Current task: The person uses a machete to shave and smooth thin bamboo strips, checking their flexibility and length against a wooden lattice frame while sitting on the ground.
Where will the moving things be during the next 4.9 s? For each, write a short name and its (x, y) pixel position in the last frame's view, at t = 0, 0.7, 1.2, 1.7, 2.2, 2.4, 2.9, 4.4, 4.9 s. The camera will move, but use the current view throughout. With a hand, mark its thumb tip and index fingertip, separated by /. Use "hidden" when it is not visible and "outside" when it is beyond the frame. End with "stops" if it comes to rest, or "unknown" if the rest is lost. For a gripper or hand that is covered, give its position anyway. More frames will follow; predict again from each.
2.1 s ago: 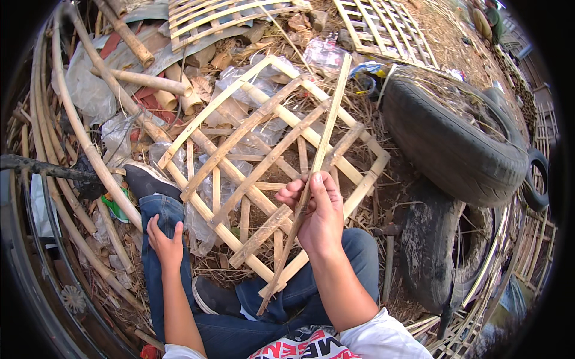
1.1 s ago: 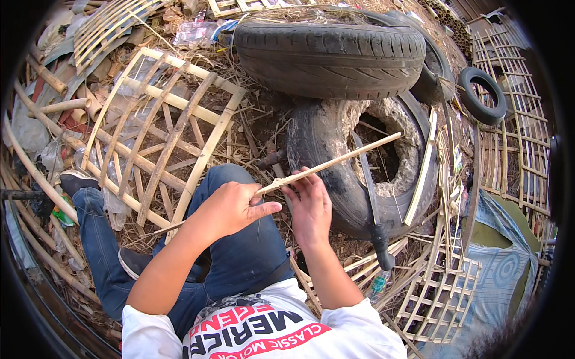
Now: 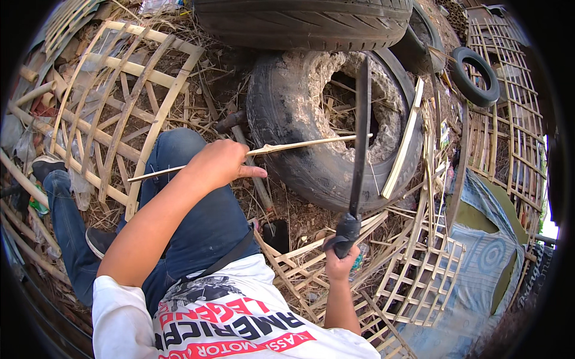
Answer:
machete with black handle: (359, 163) (309, 147) (306, 147) (308, 145) (308, 141) (309, 139) (310, 140) (320, 129) (311, 134)
left hand: (265, 178)/(234, 164) (271, 176)/(239, 162) (272, 177)/(241, 163) (273, 176)/(243, 164) (274, 176)/(245, 165) (274, 177)/(244, 165) (275, 176)/(245, 165) (276, 183)/(241, 160) (271, 184)/(240, 162)
right hand: (326, 243)/(327, 243) (302, 230)/(305, 230) (299, 222)/(302, 225) (308, 215)/(315, 205) (306, 210)/(324, 193) (306, 207)/(323, 191) (302, 205)/(321, 190) (310, 195)/(323, 194) (303, 197)/(322, 196)

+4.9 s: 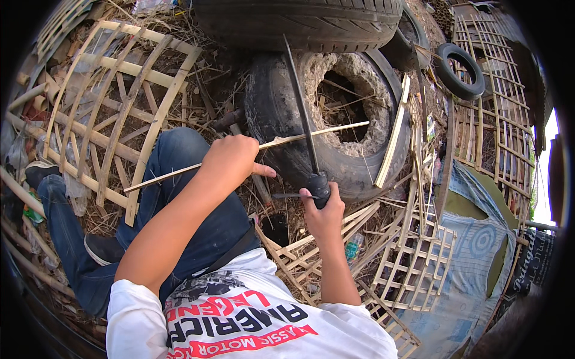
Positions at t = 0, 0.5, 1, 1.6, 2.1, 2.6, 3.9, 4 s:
thin bamboo strip: (257, 147) (256, 148) (262, 142) (270, 140) (253, 146) (250, 132) (243, 124) (240, 117)
machete with black handle: (307, 130) (306, 132) (318, 124) (337, 126) (304, 130) (351, 107) (309, 131) (316, 126)
left hand: (273, 178)/(241, 159) (271, 181)/(240, 160) (276, 178)/(244, 157) (281, 170)/(247, 148) (252, 170)/(232, 154) unknown
right hand: (303, 189)/(320, 187) (304, 191)/(316, 192) (308, 191)/(320, 194) (315, 195)/(326, 198) (297, 186)/(310, 188) (319, 193)/(329, 190) (297, 192)/(309, 195) (301, 194)/(311, 196)

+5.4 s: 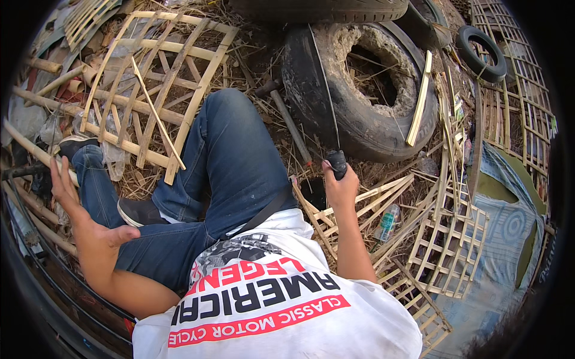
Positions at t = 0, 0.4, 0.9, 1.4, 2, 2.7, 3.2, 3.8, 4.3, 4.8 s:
machete with black handle: (332, 109) (331, 100) (291, 87) (275, 97) (241, 125) (296, 46) (302, 31) (285, 13) (295, 11) (281, 5)
left hand: (129, 227)/(40, 159) (209, 189)/(157, 110) (281, 125)/(280, 90) (253, 76)/(244, 54) (271, 107)/(245, 111) (283, 24)/(281, 45) (282, 19)/(285, 39) (270, 13)/(275, 32) (274, 11)/(280, 31) (265, 8)/(274, 27)
right hand: (325, 158)/(331, 164) (321, 169)/(320, 174) (289, 180)/(291, 180) (279, 174)/(289, 177) (290, 197)/(296, 192) (310, 43)/(317, 31) (311, 14)/(325, 13) outside outside outside

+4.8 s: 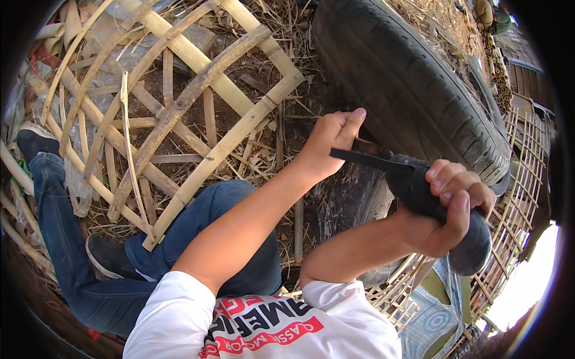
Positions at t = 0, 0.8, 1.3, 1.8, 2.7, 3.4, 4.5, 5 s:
machete with black handle: (400, 174) (409, 164) (407, 166) (406, 181) (399, 169) (400, 168) (388, 189) (385, 171)
left hand: (363, 108)/(351, 139) (373, 105)/(364, 140) (372, 117)/(372, 132) (320, 93)/(341, 96) (353, 163)/(370, 140) (344, 155)/(368, 133) (361, 196)/(391, 156) (358, 185)/(382, 141)
right hand: (463, 202)/(465, 204) (467, 205)/(468, 200) (462, 203)/(465, 198) (459, 227)/(460, 226) (473, 195)/(466, 193) (454, 174)/(461, 181) (476, 276)/(452, 278) (469, 216)/(452, 219)

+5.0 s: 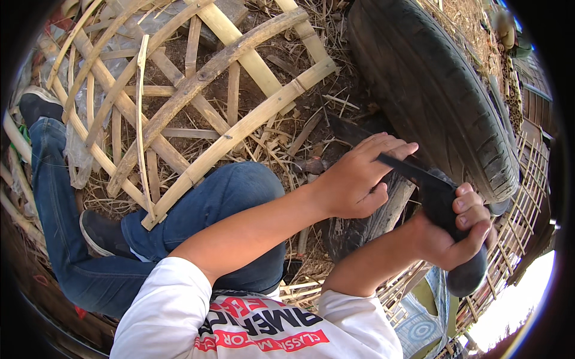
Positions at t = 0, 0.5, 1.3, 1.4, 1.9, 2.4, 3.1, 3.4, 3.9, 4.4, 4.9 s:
machete with black handle: (413, 175) (424, 174) (421, 175) (421, 171) (438, 223) (412, 189) (410, 179) (397, 176) (402, 180) (395, 183) (410, 171)
left hand: (382, 185)/(411, 145) (387, 179)/(421, 145) (380, 181)/(417, 153) (382, 178)/(419, 149) (338, 127)/(351, 67) (372, 190)/(403, 163) (358, 173)/(393, 145) (317, 118)/(336, 77) (364, 176)/(399, 155) (361, 171)/(392, 145) (139, 184)/(122, 173)
right hand: (486, 229)/(471, 230) (491, 207)/(482, 208) (486, 225)/(481, 219) (492, 202)/(488, 199) (495, 295)/(483, 296) (476, 231)/(468, 224) (478, 220)/(470, 218) (466, 219)/(453, 217) (458, 198)/(453, 204) (456, 213)/(448, 216) (472, 177)/(467, 172)

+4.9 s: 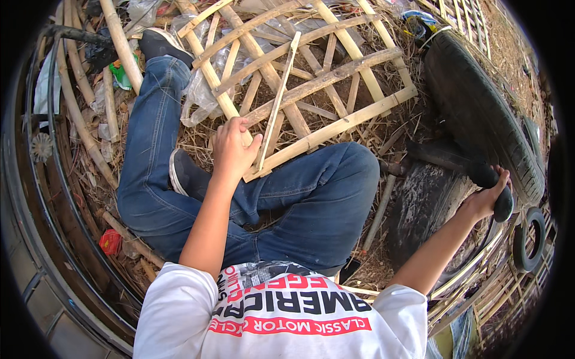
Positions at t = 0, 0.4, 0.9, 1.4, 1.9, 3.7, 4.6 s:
thin bamboo strip: (278, 101) (282, 102) (284, 99) (293, 109) (328, 122) (297, 53) (295, 54)
left hand: (258, 138)/(247, 123) (276, 152)/(264, 141) (278, 161)/(268, 148) (267, 185)/(266, 175) (287, 209)/(289, 201) (172, 134)/(153, 111) (169, 132)/(151, 111)
right hand: (505, 173)/(502, 171) (480, 220)/(489, 223) (480, 229)/(490, 238) (383, 206)/(418, 192) (325, 141)/(321, 130) (301, 39)/(301, 39) (295, 46)/(294, 50)

